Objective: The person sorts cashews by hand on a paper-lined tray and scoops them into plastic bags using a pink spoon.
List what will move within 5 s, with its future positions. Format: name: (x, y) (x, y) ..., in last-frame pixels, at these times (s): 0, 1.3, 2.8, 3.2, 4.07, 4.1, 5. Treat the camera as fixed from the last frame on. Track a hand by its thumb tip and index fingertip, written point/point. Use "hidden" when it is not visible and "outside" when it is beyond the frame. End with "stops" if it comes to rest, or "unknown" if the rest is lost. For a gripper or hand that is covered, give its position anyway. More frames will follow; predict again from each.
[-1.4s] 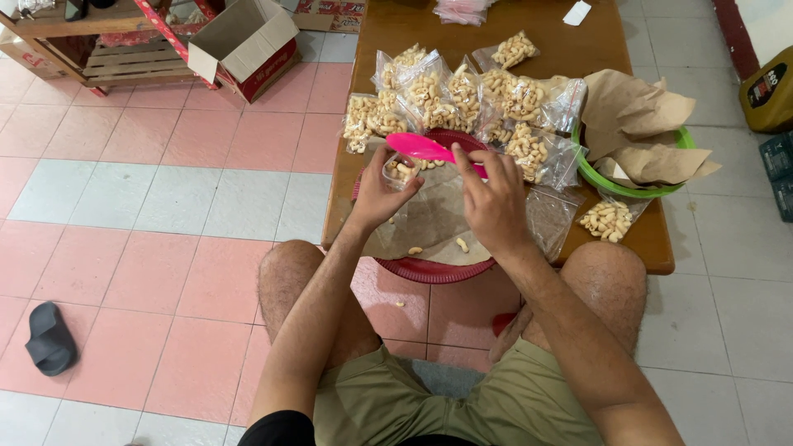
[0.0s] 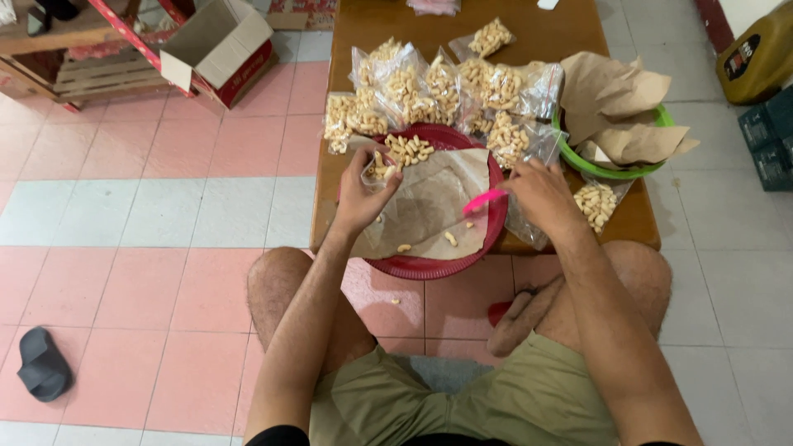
pink plastic spoon: (484, 199) (398, 226) (439, 161) (412, 176) (453, 141) (459, 145) (432, 138)
clear plastic bag of cashews: (379, 168) (378, 166) (347, 162) (361, 166) (382, 169) (381, 169) (370, 168)
left hand: (402, 174)/(388, 150) (402, 174)/(384, 145) (375, 157)/(355, 140) (384, 171)/(357, 154) (400, 171)/(378, 157) (398, 169)/(378, 161) (394, 178)/(366, 148)
right hand: (518, 201)/(502, 196) (424, 224)/(418, 221) (462, 175)/(456, 164) (442, 192)/(428, 181) (487, 173)/(477, 151) (490, 174)/(481, 153) (468, 162)/(453, 148)

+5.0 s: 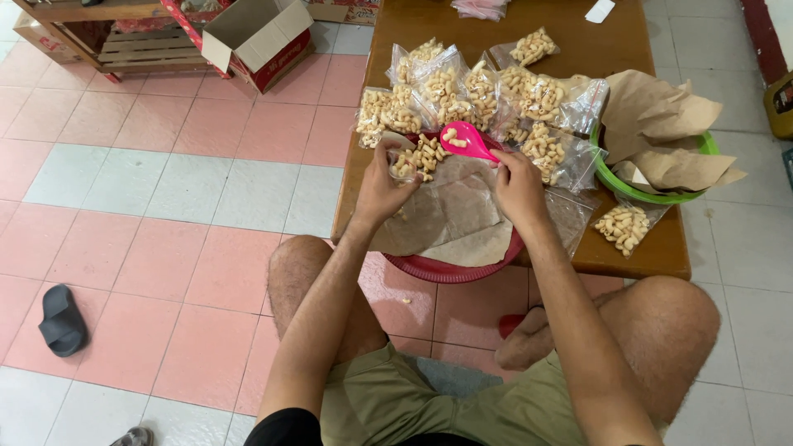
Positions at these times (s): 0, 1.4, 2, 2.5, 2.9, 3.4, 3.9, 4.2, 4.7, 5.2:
pink plastic spoon: (467, 141) (451, 150) (417, 159) (418, 159) (473, 156) (426, 191) (436, 146) (425, 167) (480, 168) (435, 177)
clear plastic bag of cashews: (403, 165) (397, 160) (407, 169) (407, 174) (387, 155) (383, 160) (403, 166) (411, 179) stops
left hand: (425, 177)/(401, 145) (416, 171)/(395, 140) (424, 172)/(403, 125) (425, 172)/(401, 124) (409, 146)/(385, 127) (402, 150)/(385, 135) (428, 178)/(403, 143) (433, 184)/(411, 145) (429, 183)/(406, 147) (422, 196)/(412, 180)
right hand: (500, 170)/(487, 154) (483, 174)/(467, 161) (448, 193)/(437, 168) (456, 184)/(442, 163) (493, 174)/(491, 164) (455, 202)/(440, 196) (481, 173)/(463, 154) (461, 189)/(448, 169) (497, 178)/(494, 174) (461, 192)/(452, 183)

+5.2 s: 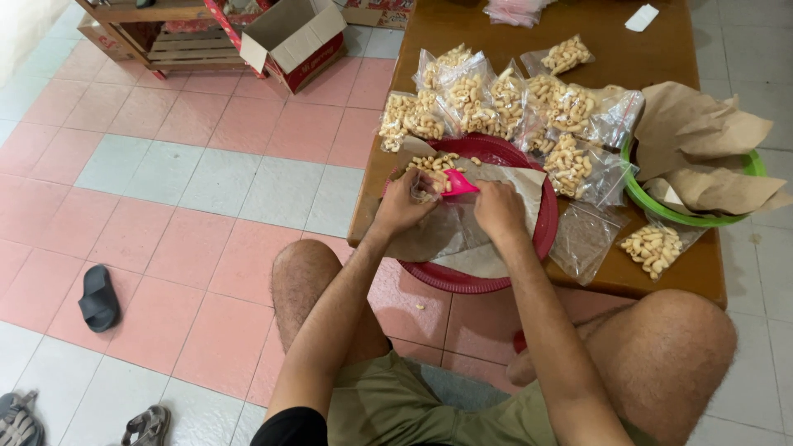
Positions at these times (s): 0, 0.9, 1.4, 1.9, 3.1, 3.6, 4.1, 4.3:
pink plastic spoon: (456, 185) (463, 164) (531, 180) (461, 173) (439, 169) (484, 226) stops
clear plastic bag of cashews: (425, 187) (432, 182) (430, 185) (425, 183) (423, 182) (417, 178) (442, 179) (440, 176)
left hand: (441, 203)/(432, 186) (445, 195)/(434, 176) (441, 194)/(432, 174) (439, 196)/(430, 177) (434, 193)/(424, 174) (443, 179)/(417, 162) (451, 193)/(440, 147) (445, 184)/(439, 169)
right hand: (481, 200)/(473, 191) (497, 190)/(485, 163) (542, 194)/(541, 185) (481, 190)/(471, 177) (499, 182)/(483, 158) (451, 232)/(466, 175) (431, 201)/(439, 188) (423, 218)/(440, 201)

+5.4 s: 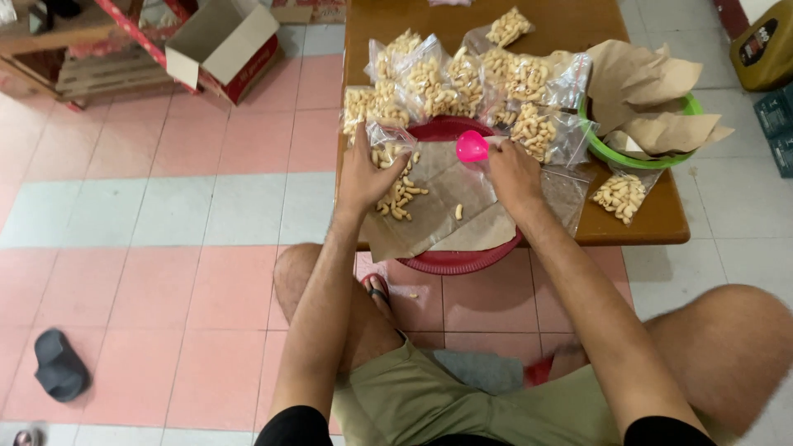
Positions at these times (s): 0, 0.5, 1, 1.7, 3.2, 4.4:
pink plastic spoon: (473, 147) (420, 171) (429, 132) (454, 152) (422, 144) (488, 154)
left hand: (413, 160)/(369, 124) (403, 164)/(369, 135) (411, 174)/(383, 151) (400, 171)/(368, 140) (413, 174)/(389, 156) (404, 174)/(381, 153)
right hand: (494, 166)/(491, 153) (440, 181)/(434, 177) (467, 160)/(452, 141) (481, 166)/(478, 152) (455, 176)/(439, 145) (498, 182)/(501, 159)

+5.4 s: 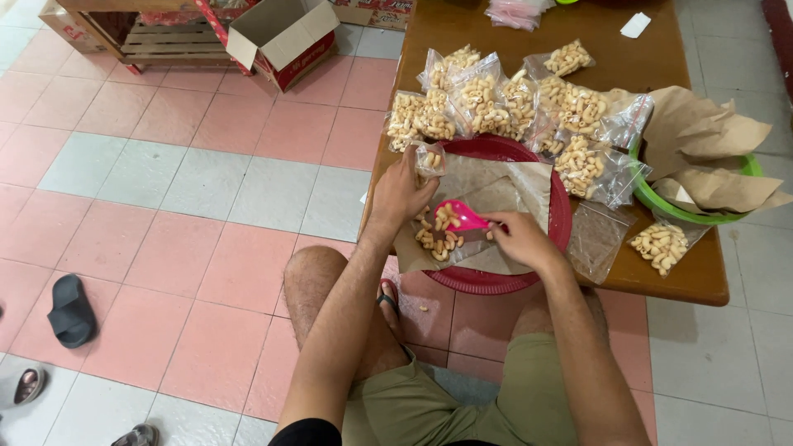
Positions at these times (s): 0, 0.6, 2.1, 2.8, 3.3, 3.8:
pink plastic spoon: (461, 217) (464, 149) (441, 216) (465, 150) (553, 206) (578, 206)
round red tray: (486, 214) (486, 214) (486, 214) (486, 214) (481, 215) (503, 217)
brown paper tray liner: (475, 212) (475, 212) (475, 212) (475, 212) (473, 215) (491, 219)
left hand: (437, 181)/(417, 152) (444, 185)/(426, 158) (435, 180)/(414, 152) (445, 184)/(425, 163) (446, 185)/(427, 159) (443, 190)/(428, 166)
right hand: (493, 235)/(478, 225) (496, 183)/(488, 155) (462, 227)/(456, 221) (493, 182)/(487, 158) (548, 239)/(571, 233) (579, 233)/(594, 234)

